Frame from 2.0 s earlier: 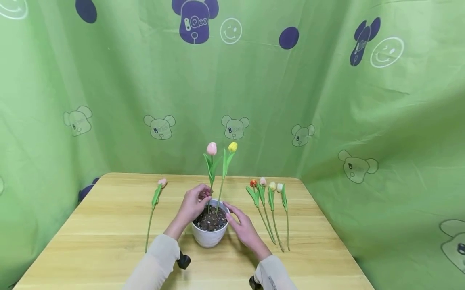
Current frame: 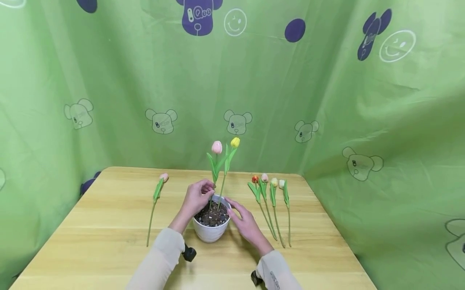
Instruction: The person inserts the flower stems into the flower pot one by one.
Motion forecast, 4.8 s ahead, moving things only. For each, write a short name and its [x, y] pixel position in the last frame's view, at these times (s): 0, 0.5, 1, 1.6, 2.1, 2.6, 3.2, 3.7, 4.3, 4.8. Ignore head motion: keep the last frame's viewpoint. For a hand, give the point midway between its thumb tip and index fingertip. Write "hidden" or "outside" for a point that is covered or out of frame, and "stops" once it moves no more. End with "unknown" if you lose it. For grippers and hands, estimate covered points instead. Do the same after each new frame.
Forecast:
left hand: [226, 189] [224, 188] [225, 187] [220, 186] [196, 188] [173, 205] [163, 225] [163, 227] stops

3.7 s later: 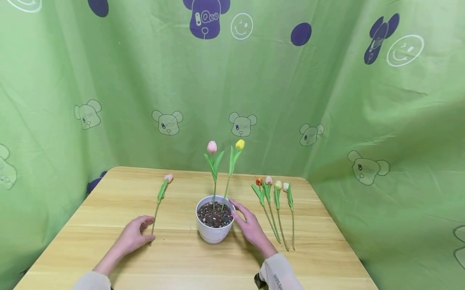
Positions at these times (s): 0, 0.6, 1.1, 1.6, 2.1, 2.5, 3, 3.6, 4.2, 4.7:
pink tulip: [159, 204] [160, 204] [165, 204] [167, 204] [168, 204] [167, 204] [168, 204] [170, 205] [174, 205] [175, 191]
left hand: [167, 227] [166, 227] [164, 226] [163, 226] [161, 226] [160, 225] [160, 224] [160, 224] [161, 224] [162, 216]

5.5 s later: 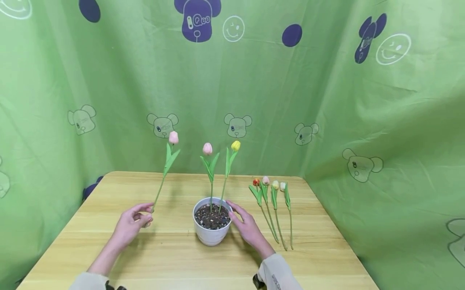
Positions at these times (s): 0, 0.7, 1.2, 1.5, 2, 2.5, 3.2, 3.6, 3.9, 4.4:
pink tulip: [164, 174] [176, 159] [186, 156] [191, 155] [195, 157] [201, 162] [199, 165] [201, 167] [200, 167] [200, 171]
left hand: [165, 208] [188, 197] [201, 191] [205, 189] [210, 189] [212, 190] [215, 194] [216, 192] [216, 191] [215, 195]

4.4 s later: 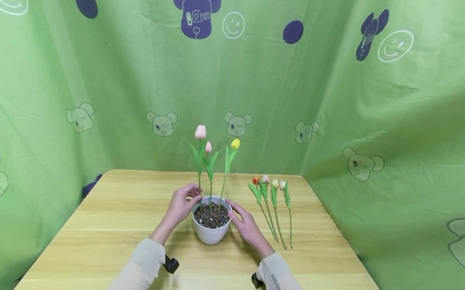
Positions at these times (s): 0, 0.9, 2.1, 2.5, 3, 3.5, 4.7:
left hand: [215, 194] [214, 183] [212, 188] [213, 190] [213, 193] [213, 190] [212, 189]

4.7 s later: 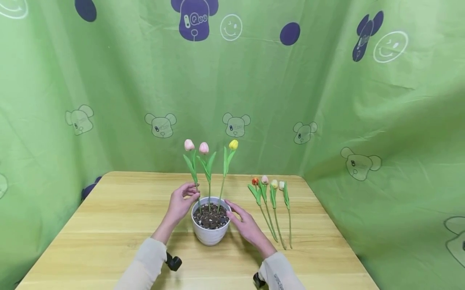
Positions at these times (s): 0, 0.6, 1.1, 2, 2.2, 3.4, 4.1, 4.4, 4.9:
left hand: [211, 189] [210, 192] [209, 202] [211, 211] stops
right hand: [238, 205] [238, 205] [238, 205] [238, 205] [239, 205] [304, 207] [299, 214] stops

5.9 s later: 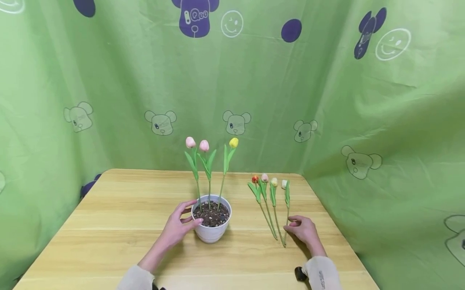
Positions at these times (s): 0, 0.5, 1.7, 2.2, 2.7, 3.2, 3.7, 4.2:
white tulip: [288, 208] [286, 206] [291, 205] [290, 206] [290, 205] [291, 205] [290, 196] [281, 189]
right hand: [298, 221] [301, 222] [314, 227] [317, 227] [320, 224] [321, 226] [319, 220] [311, 213]

